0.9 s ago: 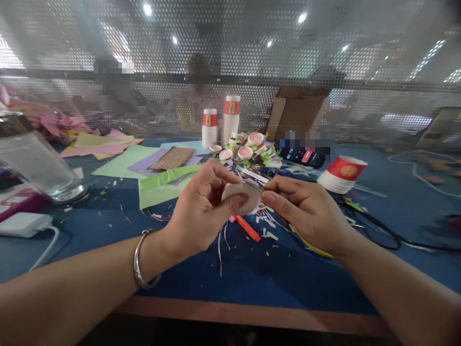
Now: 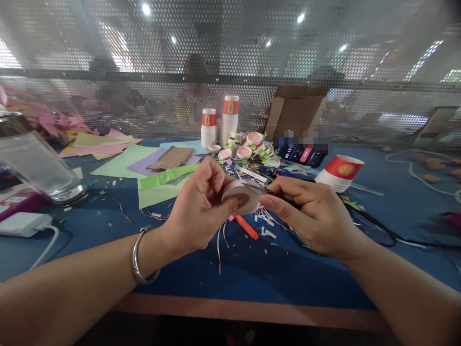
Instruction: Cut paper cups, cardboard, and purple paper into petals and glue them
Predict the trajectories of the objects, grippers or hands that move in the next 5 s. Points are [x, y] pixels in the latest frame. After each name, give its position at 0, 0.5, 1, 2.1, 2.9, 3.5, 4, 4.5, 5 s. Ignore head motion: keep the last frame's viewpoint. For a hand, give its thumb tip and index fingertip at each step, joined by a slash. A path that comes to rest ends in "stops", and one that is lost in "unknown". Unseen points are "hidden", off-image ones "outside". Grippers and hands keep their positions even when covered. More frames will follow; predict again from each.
small metal thread snips: [265, 190] [262, 189] [255, 182] [256, 182] [253, 186] [252, 187] [252, 188] stops
white paper cup base: [241, 198] [239, 199] [232, 200] [232, 188] stops
left hand: [250, 197]/[215, 191] [252, 197]/[220, 185] [245, 193]/[230, 181] [245, 209]/[233, 180] [233, 208]/[239, 177] [230, 209]/[242, 176] [230, 210]/[242, 178] [232, 210]/[240, 179] [232, 210]/[238, 176]
right hand: [258, 197]/[274, 214] [258, 193]/[271, 211] [253, 186]/[264, 202] [256, 182]/[260, 200] [247, 192]/[264, 210] [249, 191]/[267, 212] [247, 194]/[269, 213] stops

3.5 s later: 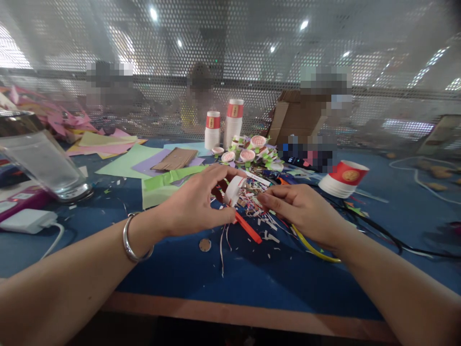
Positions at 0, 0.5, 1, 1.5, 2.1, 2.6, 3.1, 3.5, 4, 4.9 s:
white paper cup base: [236, 191] [236, 191] [234, 190] [234, 189] [233, 193] [232, 193] [231, 188] [228, 191] [229, 193] [225, 196]
left hand: [235, 212]/[246, 179] [235, 213]/[247, 181] [237, 213]/[245, 182] [236, 213]/[242, 179] [236, 213]/[239, 183] [235, 212]/[237, 183] [239, 210]/[240, 176] [240, 193]/[232, 178] [241, 194]/[231, 187] [235, 185]/[225, 184]

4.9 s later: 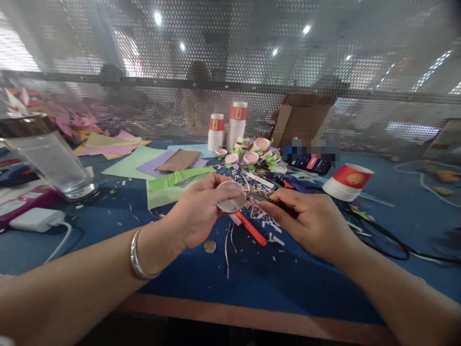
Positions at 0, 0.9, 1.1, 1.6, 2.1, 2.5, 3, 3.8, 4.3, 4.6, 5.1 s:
small metal thread snips: [261, 197] [263, 197] [265, 197] [273, 190] [266, 187] [272, 189] [270, 189] [268, 190] [286, 172] [269, 192] [269, 192]
white paper cup base: [231, 197] [242, 205] [244, 205] [244, 202] [244, 205] [248, 212] [245, 210] [244, 207] [242, 207] [239, 199] [253, 207]
left hand: [241, 187]/[231, 186] [247, 194]/[235, 193] [249, 194]/[236, 193] [250, 191]/[235, 191] [253, 192]/[241, 193] [263, 206]/[248, 197] [262, 206]/[245, 196] [261, 210]/[245, 195] [258, 211]/[244, 196] [257, 205]/[247, 190] [267, 200]/[260, 195]
right hand: [261, 204]/[278, 220] [260, 204]/[274, 216] [263, 205]/[275, 216] [271, 194]/[283, 211] [264, 192]/[269, 206] [260, 201]/[263, 207] [261, 198]/[262, 205] [259, 201]/[260, 207] [273, 190]/[280, 204] [258, 199]/[259, 205] [252, 204]/[263, 209]

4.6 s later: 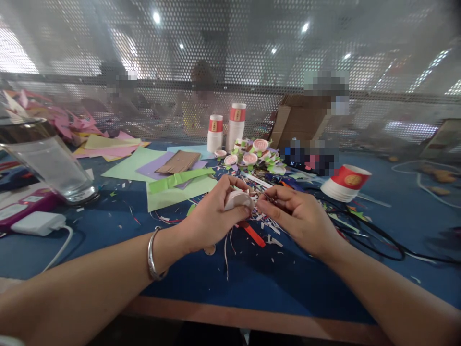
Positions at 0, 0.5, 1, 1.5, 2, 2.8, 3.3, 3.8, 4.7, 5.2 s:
white paper cup base: [238, 202] [252, 210] [253, 209] [236, 221] stops
white paper cup base: hidden [247, 206] [234, 184] [237, 188] [243, 193] [242, 197] [239, 196] [240, 205] stops
left hand: [256, 207]/[246, 192] [265, 203]/[259, 198] [236, 167]/[243, 184] [244, 175]/[244, 178] [252, 182]/[251, 184] [251, 177]/[247, 192] [249, 177]/[245, 192] [257, 188]/[243, 199] [257, 187]/[241, 197] [252, 185]/[240, 197]
right hand: [257, 202]/[258, 207] [251, 207]/[262, 211] [261, 204]/[268, 213] [263, 195]/[273, 214] [261, 198]/[275, 217] [260, 203]/[284, 223] [264, 199]/[282, 219] [262, 201]/[280, 221] [265, 202]/[286, 221] [265, 204]/[288, 223]

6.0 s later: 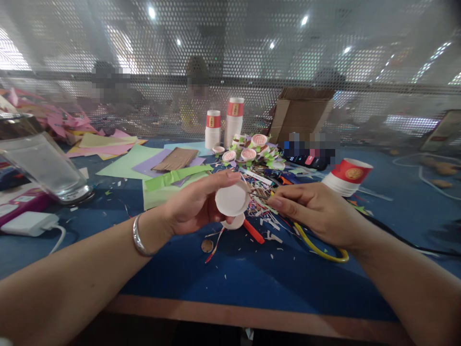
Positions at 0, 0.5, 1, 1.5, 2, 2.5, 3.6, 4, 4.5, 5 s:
small metal thread snips: [264, 194] [269, 186] [266, 190] [278, 190] [267, 194] [274, 192] [261, 190] [266, 190] [264, 187] [263, 183]
white paper cup base: [232, 199] [233, 191] [250, 209] [250, 214] [243, 214] [244, 216] [242, 194] [245, 196] stops
left hand: [248, 174]/[246, 191] [238, 173]/[244, 183] [267, 204]/[261, 197] [262, 211]/[257, 203] [258, 210]/[252, 209] [261, 211]/[255, 214] [254, 193]/[243, 196] [256, 196]/[242, 199] [252, 180]/[248, 193] [247, 179]/[247, 188]
right hand: [266, 199]/[288, 220] [271, 190]/[284, 213] [254, 207]/[262, 206] [260, 212]/[264, 210] [248, 212]/[257, 210] [254, 206]/[261, 211] [261, 197]/[263, 209] [264, 201]/[268, 207] [263, 197]/[270, 209] [266, 194]/[274, 208]

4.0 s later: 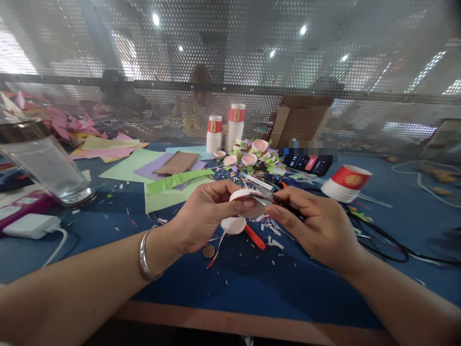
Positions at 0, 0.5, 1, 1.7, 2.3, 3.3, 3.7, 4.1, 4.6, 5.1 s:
white paper cup base: [247, 202] [249, 204] [250, 203] [253, 205] [253, 208] [252, 216] [257, 205] [251, 208] [246, 200] [237, 200]
left hand: [259, 202]/[244, 205] [254, 187]/[250, 199] [250, 185]/[250, 194] [254, 193]/[253, 204] [256, 194]/[251, 205] [263, 201]/[257, 214] [263, 216]/[248, 191] [254, 200]/[252, 193] [253, 204]/[247, 204] [236, 203]/[238, 205]
right hand: [265, 207]/[269, 213] [265, 203]/[272, 215] [268, 200]/[275, 214] [270, 204]/[279, 217] [271, 205]/[282, 222] [264, 201]/[264, 215] [260, 207]/[260, 210] [260, 211]/[258, 211] [265, 199]/[261, 208] [261, 202]/[265, 213]

